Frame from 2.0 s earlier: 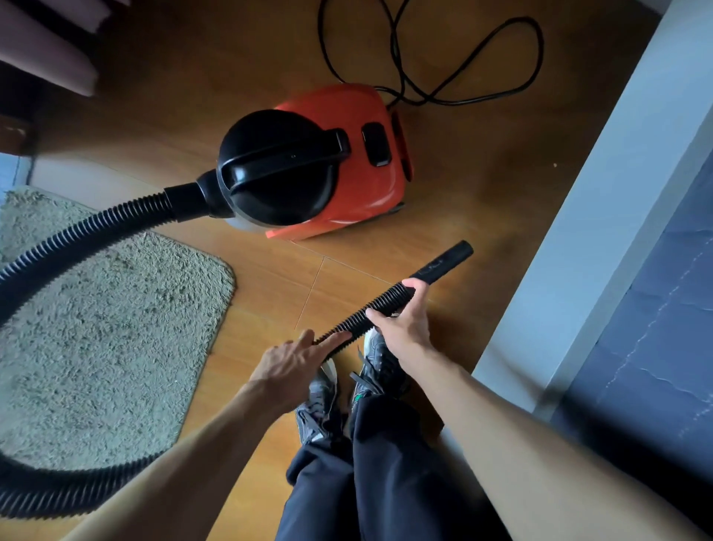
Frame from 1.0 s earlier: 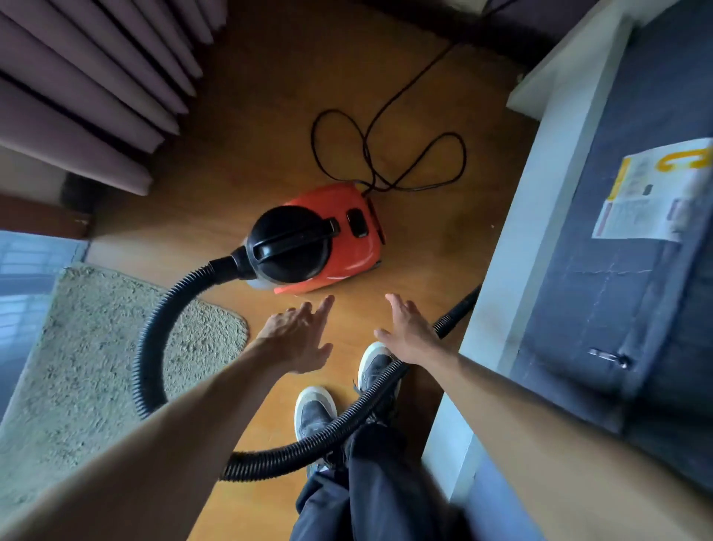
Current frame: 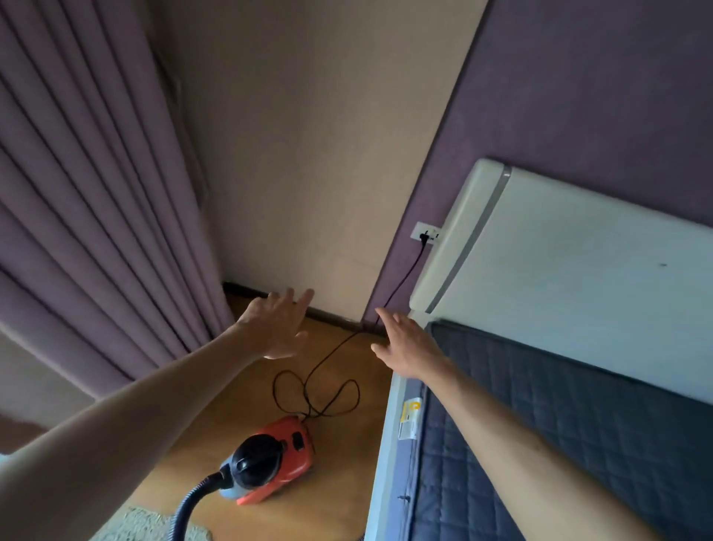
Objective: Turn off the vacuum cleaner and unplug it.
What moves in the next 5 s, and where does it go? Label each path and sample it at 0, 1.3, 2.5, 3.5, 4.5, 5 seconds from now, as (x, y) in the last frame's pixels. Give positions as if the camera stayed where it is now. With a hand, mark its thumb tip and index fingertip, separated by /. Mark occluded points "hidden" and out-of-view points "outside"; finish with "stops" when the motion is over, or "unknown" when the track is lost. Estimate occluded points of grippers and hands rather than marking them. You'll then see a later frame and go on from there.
black power plug with cord: (424, 239) (424, 239) (428, 232) (420, 245) (380, 224) (353, 197)
left hand: (313, 328)/(315, 279) (407, 267)/(409, 230) (414, 275)/(411, 273) (403, 299)/(401, 304) (367, 291)/(369, 295) (349, 267)/(350, 269)
right hand: (371, 342)/(379, 305) (475, 272)/(480, 239) (419, 241)/(433, 238) (419, 250)/(430, 244) (379, 225)/(379, 224) (353, 199)/(352, 198)

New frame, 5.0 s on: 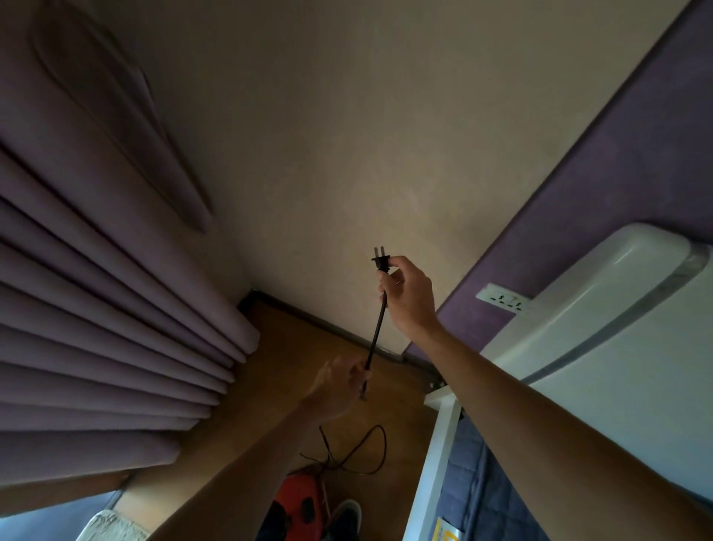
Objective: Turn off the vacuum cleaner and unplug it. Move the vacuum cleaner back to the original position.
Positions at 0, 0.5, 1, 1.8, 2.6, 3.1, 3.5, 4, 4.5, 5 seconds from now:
red and black vacuum cleaner: (296, 510) (296, 510) (296, 510) (296, 510) (296, 510) (296, 510) (296, 510) (283, 499) stops
black power plug with cord: (382, 263) (349, 257) (277, 257) (147, 457) outside outside outside outside outside outside
left hand: (367, 368)/(367, 377) (347, 360)/(348, 369) (321, 348)/(321, 354) (261, 480)/(263, 490) outside (301, 526)/(304, 522) (304, 535)/(305, 531) outside outside outside
right hand: (380, 272)/(380, 266) (348, 263)/(347, 256) (279, 261)/(277, 259) (158, 458)/(159, 456) outside outside outside outside/(223, 536) outside/(229, 540) outside

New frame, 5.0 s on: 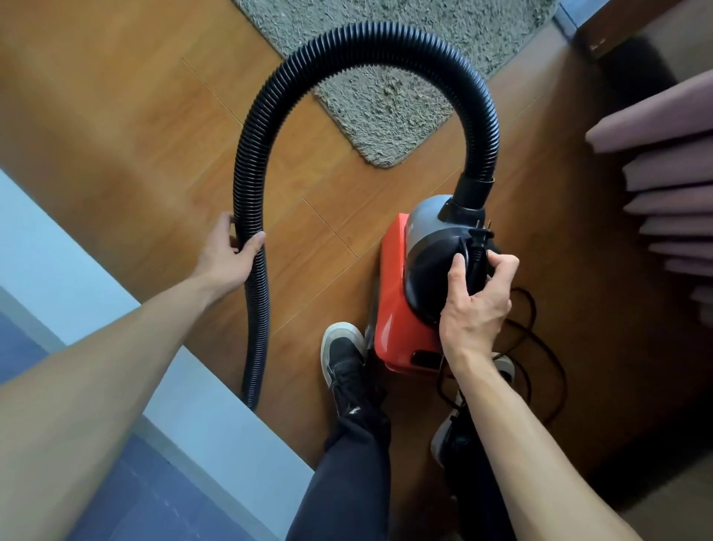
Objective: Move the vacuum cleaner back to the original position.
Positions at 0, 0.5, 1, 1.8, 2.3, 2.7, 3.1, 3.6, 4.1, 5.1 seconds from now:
red and black vacuum cleaner: (432, 290) (452, 223) hidden hidden hidden hidden hidden hidden hidden hidden
black power plug with cord: (479, 240) (594, 13) hidden hidden hidden hidden hidden hidden hidden hidden
left hand: (262, 232)/(251, 224) (186, 116)/(182, 128) unknown
right hand: (462, 254)/(478, 259) (567, 58)/(589, 70) unknown

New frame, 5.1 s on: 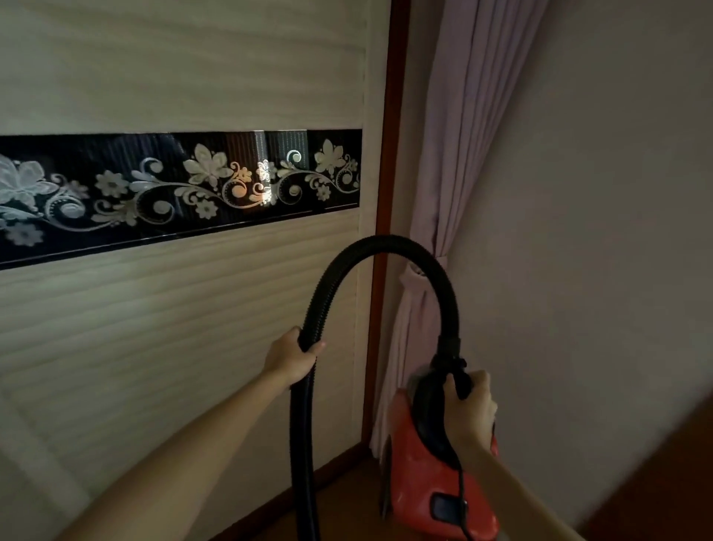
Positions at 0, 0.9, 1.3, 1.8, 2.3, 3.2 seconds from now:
red and black vacuum cleaner: (438, 460) (407, 473) (401, 524) outside outside outside
black ribbed vacuum hose: (319, 303) (395, 357) (400, 413) (396, 459) (403, 469) (401, 471)
black power plug with cord: (458, 369) (460, 441) (451, 509) outside outside outside
left hand: (325, 338)/(314, 338) (380, 386)/(380, 380) (382, 437)/(385, 428) (381, 482)/(379, 476) (389, 491)/(385, 482) (389, 493)/(383, 478)
right hand: (456, 377)/(463, 386) (453, 444)/(459, 452) (441, 510)/(445, 517) outside outside outside

